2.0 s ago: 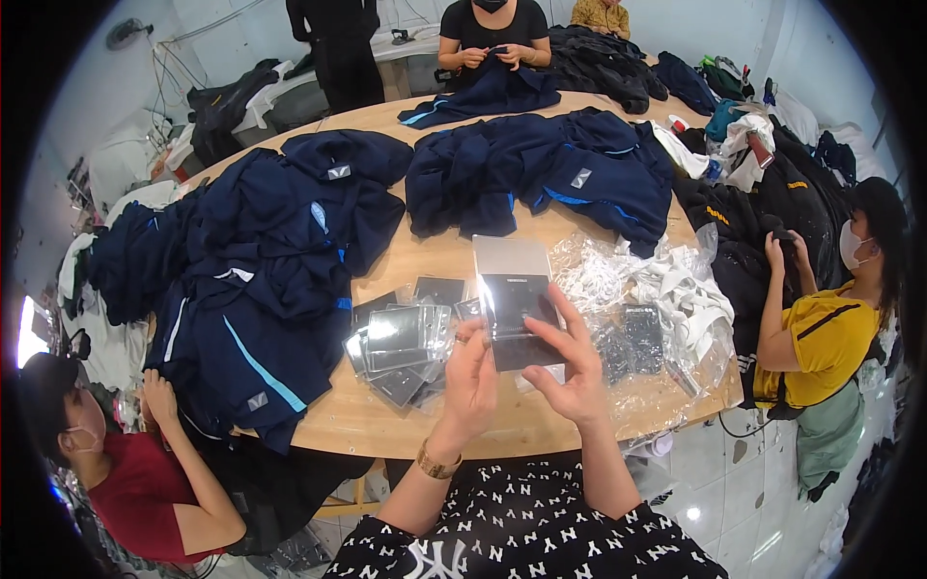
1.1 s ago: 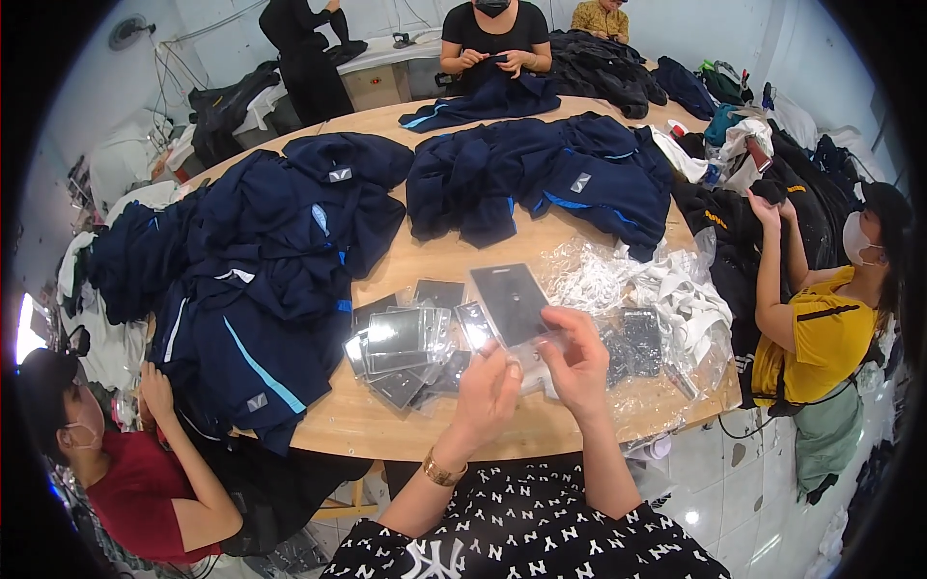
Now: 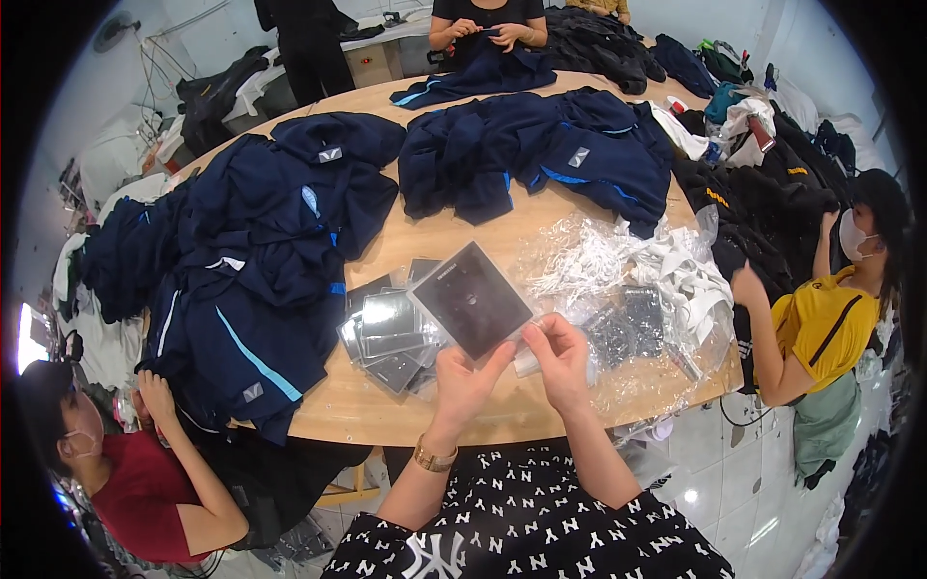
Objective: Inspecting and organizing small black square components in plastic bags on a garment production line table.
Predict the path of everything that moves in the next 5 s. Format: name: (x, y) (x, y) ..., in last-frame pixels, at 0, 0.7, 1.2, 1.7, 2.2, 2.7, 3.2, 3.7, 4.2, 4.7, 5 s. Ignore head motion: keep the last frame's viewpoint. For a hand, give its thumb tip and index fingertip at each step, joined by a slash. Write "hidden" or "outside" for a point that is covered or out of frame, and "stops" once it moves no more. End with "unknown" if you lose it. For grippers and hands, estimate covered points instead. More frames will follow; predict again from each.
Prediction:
black tag in clear plastic bag: (474, 301) (425, 297) (389, 270) stops
black square tag: hidden hidden hidden (563, 327) (540, 316) (516, 315) (498, 311) (511, 323) stops
clear plastic bag: hidden hidden (522, 327) (512, 328) (489, 308) (488, 296) (472, 311) (459, 322) stops
left hand: (510, 348)/(510, 337) (448, 342)/(449, 356) (509, 358)/(497, 348) (523, 350)/(517, 346) (472, 313)/(473, 306) (484, 334)/(481, 309) (493, 338)/(498, 329) (487, 327)/(491, 322) (501, 332)/(490, 340) (483, 333)/(493, 340) (477, 334)/(490, 342)
right hand: (525, 332)/(524, 336) (493, 350)/(497, 339) (583, 346)/(596, 316) (580, 338)/(576, 314) (542, 330)/(547, 305) (505, 331)/(515, 303) (503, 330)/(499, 314) (514, 329)/(506, 327) (515, 340)/(500, 338) (509, 346)/(504, 337) (507, 345)/(504, 339)

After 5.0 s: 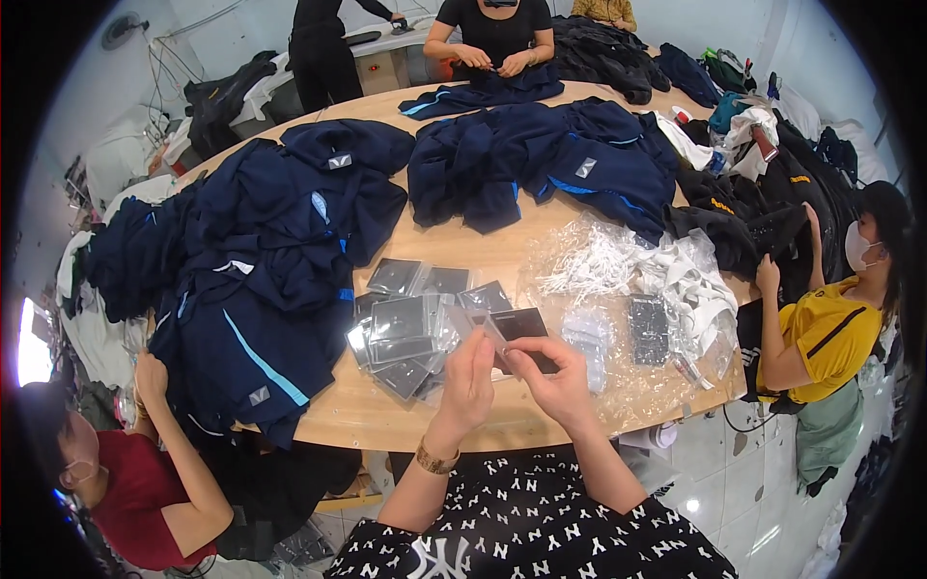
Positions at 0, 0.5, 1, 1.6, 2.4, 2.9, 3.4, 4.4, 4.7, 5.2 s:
black square tag: (520, 330) (519, 328) (524, 322) (513, 327) (512, 318) (525, 299) (500, 316) (525, 310) (530, 327) (519, 349)
clear plastic bag: (475, 327) (477, 326) (488, 320) (480, 320) (480, 313) (483, 311) (473, 334) (454, 325) (429, 325) (439, 314)
left hand: (487, 341)/(499, 349) (506, 346)/(506, 350) (522, 358)/(514, 360) (495, 341)/(484, 347) (500, 337)/(489, 333) (488, 339)/(480, 338) (468, 326)/(481, 307) (456, 325)/(460, 321) (424, 315)/(429, 315) (448, 316)/(451, 313)
right hand: (517, 353)/(513, 346) (523, 350)/(519, 349) (527, 348)/(532, 346) (513, 353)/(517, 343) (508, 346)/(514, 332) (523, 333)/(525, 308) (510, 340)/(508, 318) (525, 331)/(528, 312) (546, 327)/(553, 291) (535, 336)/(532, 318)

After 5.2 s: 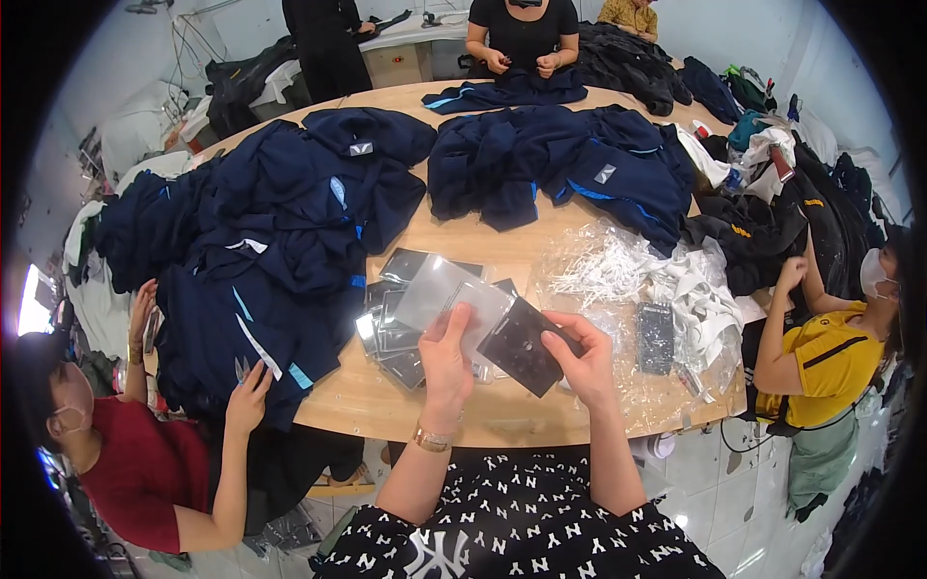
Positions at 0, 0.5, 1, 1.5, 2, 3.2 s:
black square tag: (529, 346) (522, 347) (522, 337) (521, 335) (525, 329) (565, 306)
clear plastic bag: (452, 305) (457, 291) (461, 273) (458, 269) (462, 263) (518, 234)
left hand: (461, 308)/(463, 305) (478, 298)/(481, 294) (491, 287)/(491, 281) (488, 279)/(488, 282) (491, 277)/(493, 275) (504, 294)/(523, 293)
right hand: (546, 335)/(544, 316) (544, 340)/(539, 320) (542, 333)/(537, 315) (542, 330)/(538, 310) (547, 323)/(543, 302) (586, 299)/(601, 270)

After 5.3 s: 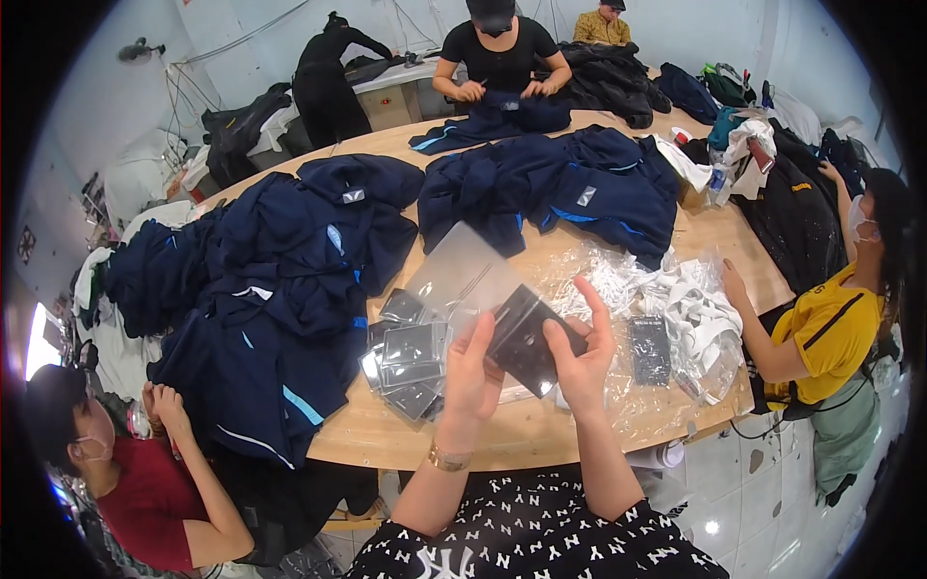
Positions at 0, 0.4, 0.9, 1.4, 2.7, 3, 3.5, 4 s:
black square tag: (533, 340) (550, 331) (531, 344) (546, 349) (536, 318) (525, 314) (517, 315) (497, 312)
clear plastic bag: (466, 282) (511, 266) (497, 281) (515, 286) (531, 313) (522, 311) (517, 316) (497, 312)
left hand: (491, 322)/(506, 316) (517, 354)/(513, 340) (529, 353)/(510, 336) (541, 373)/(532, 343) (531, 378)/(537, 359) (521, 373)/(528, 358) (528, 380)/(532, 361) (512, 360)/(514, 351)
right hand: (551, 325)/(575, 281) (575, 317)/(591, 289) (558, 334)/(571, 304) (572, 338)/(590, 313) (538, 368)/(579, 318) (540, 363)/(577, 302) (549, 352)/(606, 288) (550, 347)/(555, 322)

